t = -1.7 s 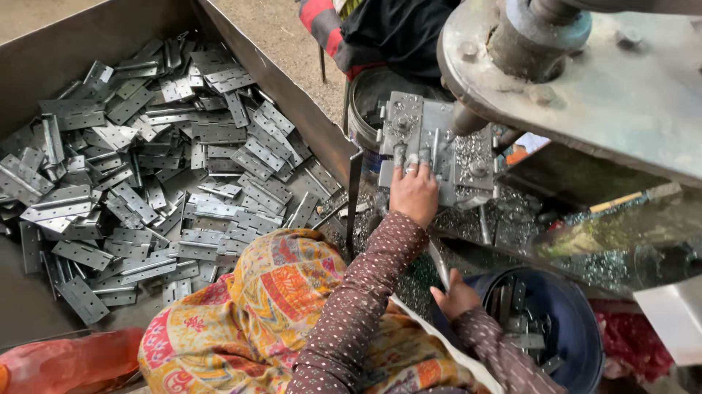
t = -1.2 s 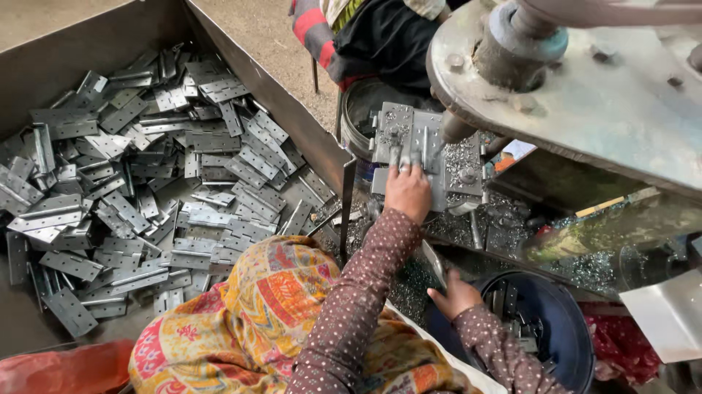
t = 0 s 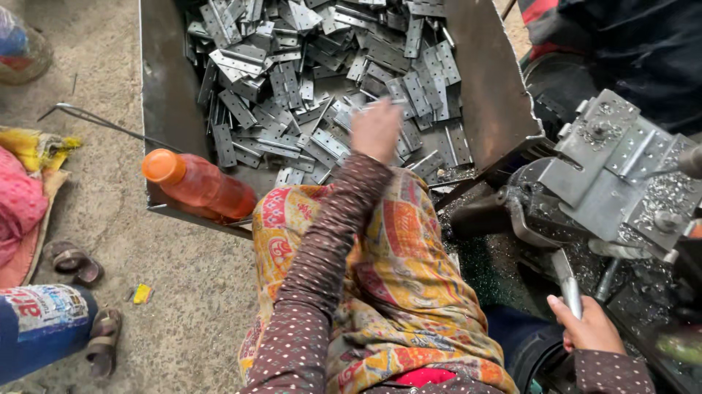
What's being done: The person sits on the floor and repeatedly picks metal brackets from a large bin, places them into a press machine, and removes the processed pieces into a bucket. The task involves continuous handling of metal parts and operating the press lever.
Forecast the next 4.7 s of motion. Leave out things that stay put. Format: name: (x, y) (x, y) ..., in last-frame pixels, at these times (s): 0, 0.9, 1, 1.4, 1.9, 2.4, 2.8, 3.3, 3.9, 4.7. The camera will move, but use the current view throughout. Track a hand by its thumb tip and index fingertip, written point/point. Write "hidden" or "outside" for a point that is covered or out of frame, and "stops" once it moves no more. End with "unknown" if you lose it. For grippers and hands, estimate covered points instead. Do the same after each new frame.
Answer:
metal press lever: (567, 285) (559, 281) (556, 281) (554, 283) (535, 281) (519, 282) (534, 277) (526, 279) (519, 281) (575, 290)
steel hinge bracket: (384, 105) (428, 126) (507, 158) (604, 192) (603, 177) (599, 176) (620, 164) (624, 151) (627, 149) (602, 195)
left hand: (395, 119)/(397, 110) (431, 147)/(442, 139) (507, 189)/(520, 176) (607, 228)/(626, 203) (583, 209)/(585, 196) (583, 211)/(584, 197) (603, 195)/(601, 183) (605, 181)/(603, 170) (604, 176)/(602, 171) (627, 221)/(627, 214)
right hand: (553, 302)/(561, 311) (539, 296)/(560, 306) (537, 295)/(558, 304) (535, 294)/(561, 295) (515, 296)/(538, 299) (505, 294)/(524, 297) (516, 299)/(541, 300) (510, 298)/(535, 300) (503, 295)/(530, 295) (593, 294)/(632, 294)

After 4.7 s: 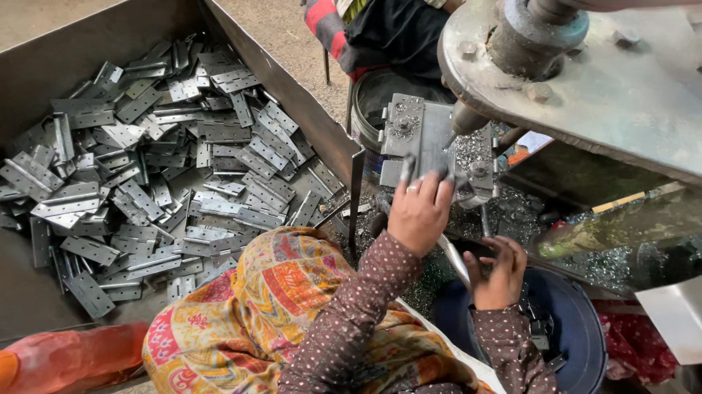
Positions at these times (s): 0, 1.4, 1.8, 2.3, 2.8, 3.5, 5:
metal press lever: (454, 258) (442, 257) (441, 264) (446, 258) (447, 250) (460, 250) (451, 252)
steel hinge bracket: (432, 175) (433, 162) (437, 163) (444, 149) (441, 128) (442, 122) (442, 122)
steel hinge bracket: hidden hidden hidden hidden hidden (219, 180) (420, 165)
left hand: (447, 191)/(444, 185) (432, 189)/(429, 180) (439, 187)/(430, 178) (435, 180)/(434, 173) (441, 163)/(433, 155) (235, 189)/(237, 172) (414, 183)/(416, 172)
right hand: (467, 254)/(489, 240) (438, 280)/(459, 265) (436, 284)/(456, 269) (442, 281)/(463, 271) (443, 287)/(466, 275) (456, 275)/(478, 269) (443, 274)/(466, 264)

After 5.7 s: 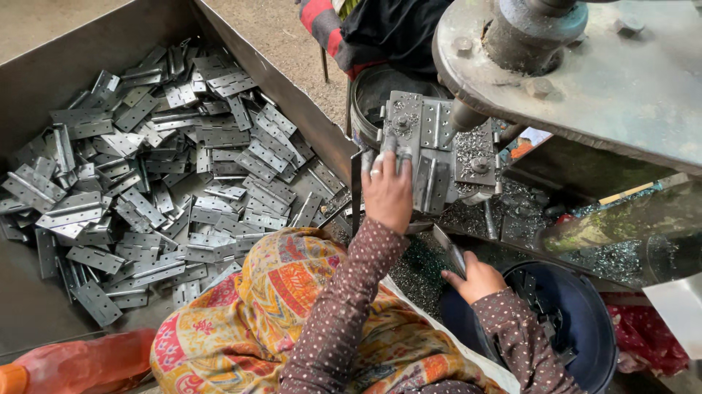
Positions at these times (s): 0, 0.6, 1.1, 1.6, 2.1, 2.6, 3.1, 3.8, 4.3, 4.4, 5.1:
metal press lever: (450, 250) (450, 253) (445, 261) (447, 259) (448, 253) (448, 251) (456, 258) (454, 253) (444, 260) (445, 255) (439, 263)
steel hinge bracket: (431, 185) (434, 162) (437, 165) (441, 151) (439, 129) (433, 142) (435, 181) (437, 162) (435, 157) (435, 145) (437, 137)
left hand: (405, 173)/(404, 155) (437, 186)/(431, 167) (440, 185)/(433, 166) (437, 178)/(433, 170) (432, 171)/(436, 168) (436, 180)/(429, 182) (444, 197)/(443, 187) (439, 186)/(431, 167) (434, 177)/(429, 159) (437, 172)/(431, 157) (432, 180)/(429, 172)
right hand: (444, 272)/(465, 261) (444, 273)/(466, 263) (442, 280)/(462, 260) (443, 281)/(465, 269) (445, 284)/(466, 273) (452, 272)/(473, 255) (466, 253)/(495, 236) (466, 261)/(480, 245) (444, 286)/(462, 274) (444, 286)/(463, 278) (432, 290)/(455, 274)

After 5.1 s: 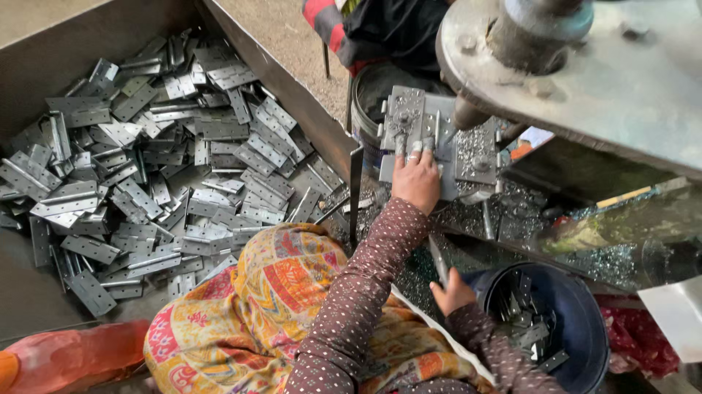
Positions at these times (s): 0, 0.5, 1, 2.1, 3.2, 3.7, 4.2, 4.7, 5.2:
metal press lever: (438, 259) (446, 262) (467, 250) (468, 245) (445, 246) (443, 250) (438, 249) (440, 246) (438, 254)
steel hinge bracket: (438, 132) (446, 124) (430, 114) stops
steel hinge bracket: hidden hidden hidden (175, 221) (411, 163) (426, 159) (425, 158) (430, 147) (432, 130)
left hand: (432, 176)/(429, 168) (446, 174)/(441, 175) (211, 217)/(203, 205) (190, 224)/(173, 210) (405, 195)/(399, 175) (424, 187)/(419, 171) (427, 184)/(421, 172) (438, 170)/(424, 163) (430, 160)/(427, 152)
right hand: (430, 285)/(453, 271) (441, 287)/(456, 282) (460, 268)/(483, 258) (464, 264)/(486, 256) (440, 269)/(462, 261) (438, 270)/(458, 258) (436, 273)/(457, 262) (437, 280)/(459, 266) (433, 278)/(452, 269)

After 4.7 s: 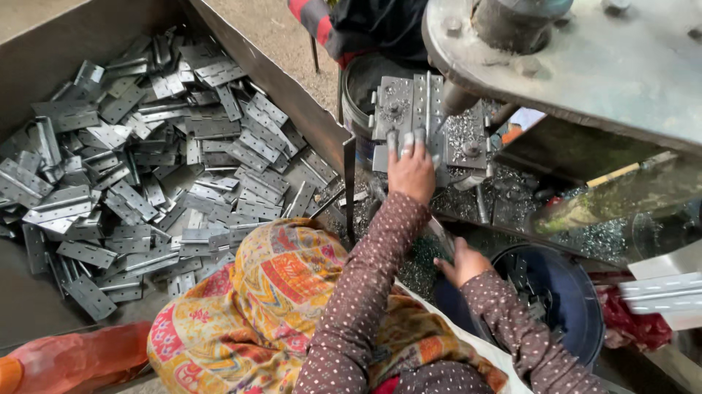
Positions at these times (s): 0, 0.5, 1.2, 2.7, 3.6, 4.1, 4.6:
metal press lever: (441, 238) (439, 246) (435, 249) (437, 249) (439, 245) (436, 254) (438, 254)
steel hinge bracket: (428, 139) (429, 122) (425, 114) (424, 151) (429, 135) (427, 128) (431, 116)
left hand: (436, 162)/(422, 155) (428, 152)/(424, 145) (421, 152)/(418, 150) (422, 173)/(416, 154) (428, 162)/(423, 147) (425, 159)/(421, 150) (429, 151)/(427, 142)
right hand: (440, 271)/(461, 257) (436, 269)/(454, 259) (428, 276)/(447, 265) (434, 269)/(451, 250) (437, 272)/(454, 257) stops

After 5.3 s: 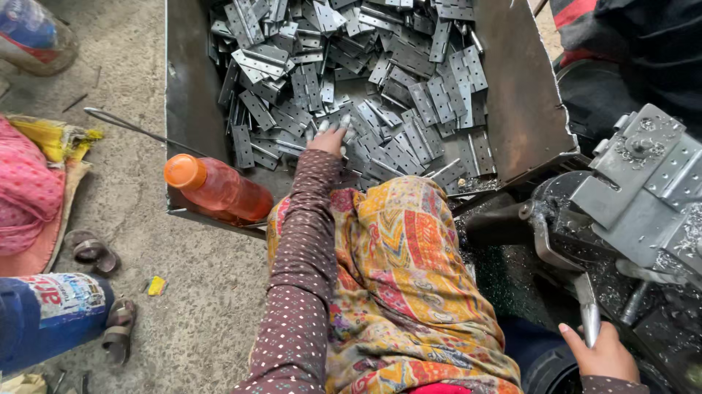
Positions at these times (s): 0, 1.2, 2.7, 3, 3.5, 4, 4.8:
metal press lever: (588, 308) (563, 301) (551, 297) (543, 300) (587, 312) (586, 300) (538, 300)
steel hinge bracket: (332, 127) (631, 222) (672, 173) (677, 167) (641, 264) (615, 197) (640, 205)
left hand: (338, 141)/(344, 121) (604, 251)/(604, 230) (630, 208)/(624, 204) (637, 205)/(624, 203) (615, 271)/(616, 260) (631, 232)/(616, 191) (619, 225)/(626, 202)
right hand: (564, 330)/(591, 337) (539, 314)/(573, 320) (529, 324)/(557, 328) (520, 314)/(551, 314) (598, 315)/(644, 316) (596, 317)/(633, 317) (520, 317)/(555, 317)

